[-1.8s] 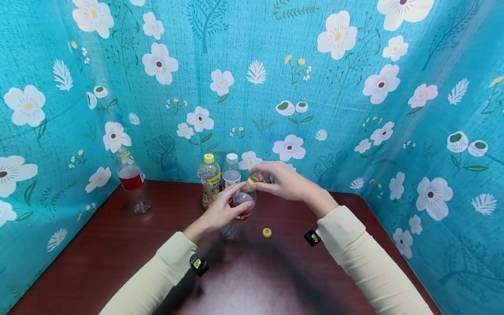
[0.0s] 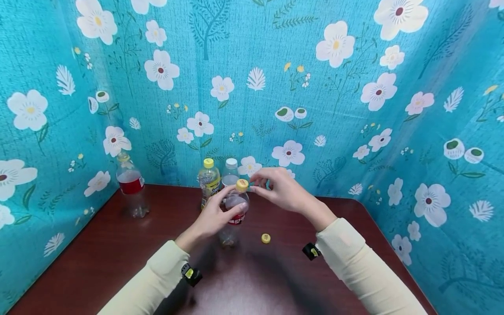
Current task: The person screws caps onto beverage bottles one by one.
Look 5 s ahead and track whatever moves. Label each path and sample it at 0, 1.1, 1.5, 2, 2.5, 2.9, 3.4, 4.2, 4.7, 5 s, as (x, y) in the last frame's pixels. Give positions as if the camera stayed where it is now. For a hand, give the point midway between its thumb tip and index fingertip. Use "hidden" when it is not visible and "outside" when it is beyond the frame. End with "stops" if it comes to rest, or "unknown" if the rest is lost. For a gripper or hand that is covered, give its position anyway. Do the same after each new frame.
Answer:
clear cola bottle with red label: (235, 213) (185, 187) (185, 180) stops
orange-yellow bottle cap: (242, 185) (182, 157) stops
clear cola bottle with red label: (131, 186) (131, 186) (131, 186) (131, 186) (131, 186) (131, 186) (136, 184) (140, 186) (157, 188) (167, 190)
left hand: (248, 196) (191, 167) (190, 160) (191, 160) (185, 159) (140, 158) (127, 162) (139, 163) (161, 165) (174, 168)
right hand: (254, 188) (274, 211) (276, 218) (274, 222) (274, 224) (273, 228) (266, 237) (267, 239) (267, 238) (269, 232)

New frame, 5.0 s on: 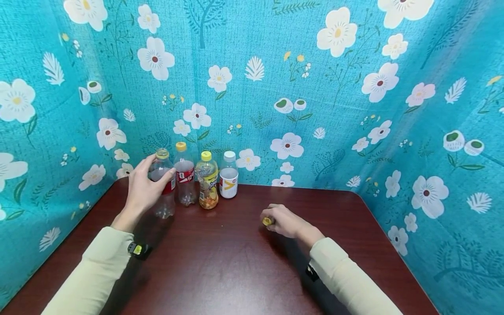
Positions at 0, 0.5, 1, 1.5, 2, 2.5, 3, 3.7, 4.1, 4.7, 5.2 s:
clear cola bottle with red label: (164, 184) (189, 189) (214, 194) (233, 202) (242, 202) stops
yellow bottle cap: (268, 221) (271, 205) (274, 191) (268, 173) (257, 172) (256, 177) stops
left hand: (171, 162) (198, 168) (225, 174) (247, 182) (256, 187) stops
right hand: (268, 224) (271, 209) (274, 196) (269, 177) (259, 175) (258, 180) stops

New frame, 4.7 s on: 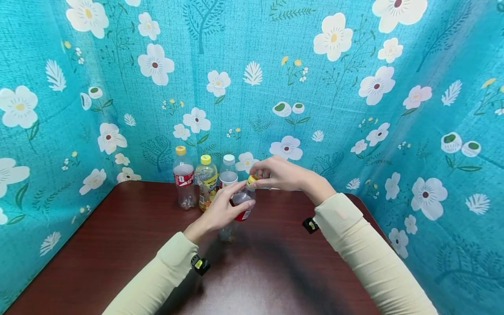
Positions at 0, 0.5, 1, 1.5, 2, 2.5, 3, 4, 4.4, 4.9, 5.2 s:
right hand: (254, 185) (256, 186) (258, 184) (261, 187) (258, 184) (265, 186) (260, 185) (260, 187) (262, 184) (260, 187) (265, 186)

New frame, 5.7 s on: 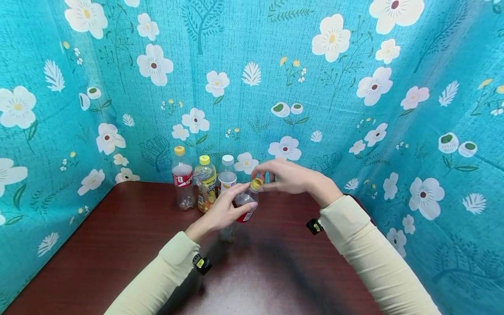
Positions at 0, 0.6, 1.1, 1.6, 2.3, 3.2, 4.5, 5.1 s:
clear cola bottle with red label: (243, 208) (243, 208) (243, 208) (242, 208) (241, 208) (240, 208) (229, 202) (218, 194)
yellow bottle cap: (257, 183) (257, 186) (257, 183) (256, 182) (253, 183) (253, 183) (234, 174) (219, 165)
left hand: (259, 193) (259, 194) (260, 194) (258, 193) (258, 193) (258, 193) (241, 183) (226, 173)
right hand: (258, 187) (264, 185) (259, 187) (256, 186) (255, 186) (254, 187) (261, 182) (278, 198)

